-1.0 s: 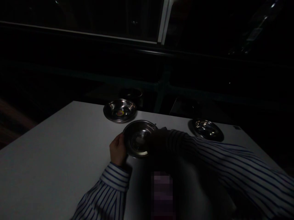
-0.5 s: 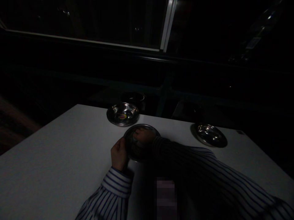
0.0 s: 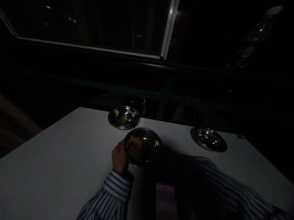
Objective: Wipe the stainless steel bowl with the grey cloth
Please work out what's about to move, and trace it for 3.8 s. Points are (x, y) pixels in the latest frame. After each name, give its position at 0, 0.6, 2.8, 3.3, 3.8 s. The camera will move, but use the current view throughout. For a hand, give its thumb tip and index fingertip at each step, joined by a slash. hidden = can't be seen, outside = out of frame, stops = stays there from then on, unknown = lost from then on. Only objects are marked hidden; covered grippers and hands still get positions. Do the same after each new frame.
grey cloth: (131, 149) (133, 144) hidden (140, 143) (143, 144)
right hand: (127, 145)/(128, 143) (134, 135)/(132, 134) unknown

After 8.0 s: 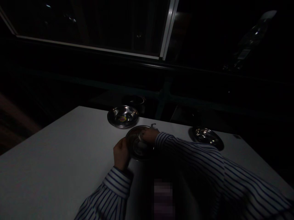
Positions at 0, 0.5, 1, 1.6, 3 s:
grey cloth: (142, 142) (144, 143) (148, 144) (156, 154) hidden
left hand: (127, 139)/(131, 139) (126, 139)/(131, 140) (135, 140)/(134, 135) (152, 140)/(151, 138) (134, 149)/(131, 145)

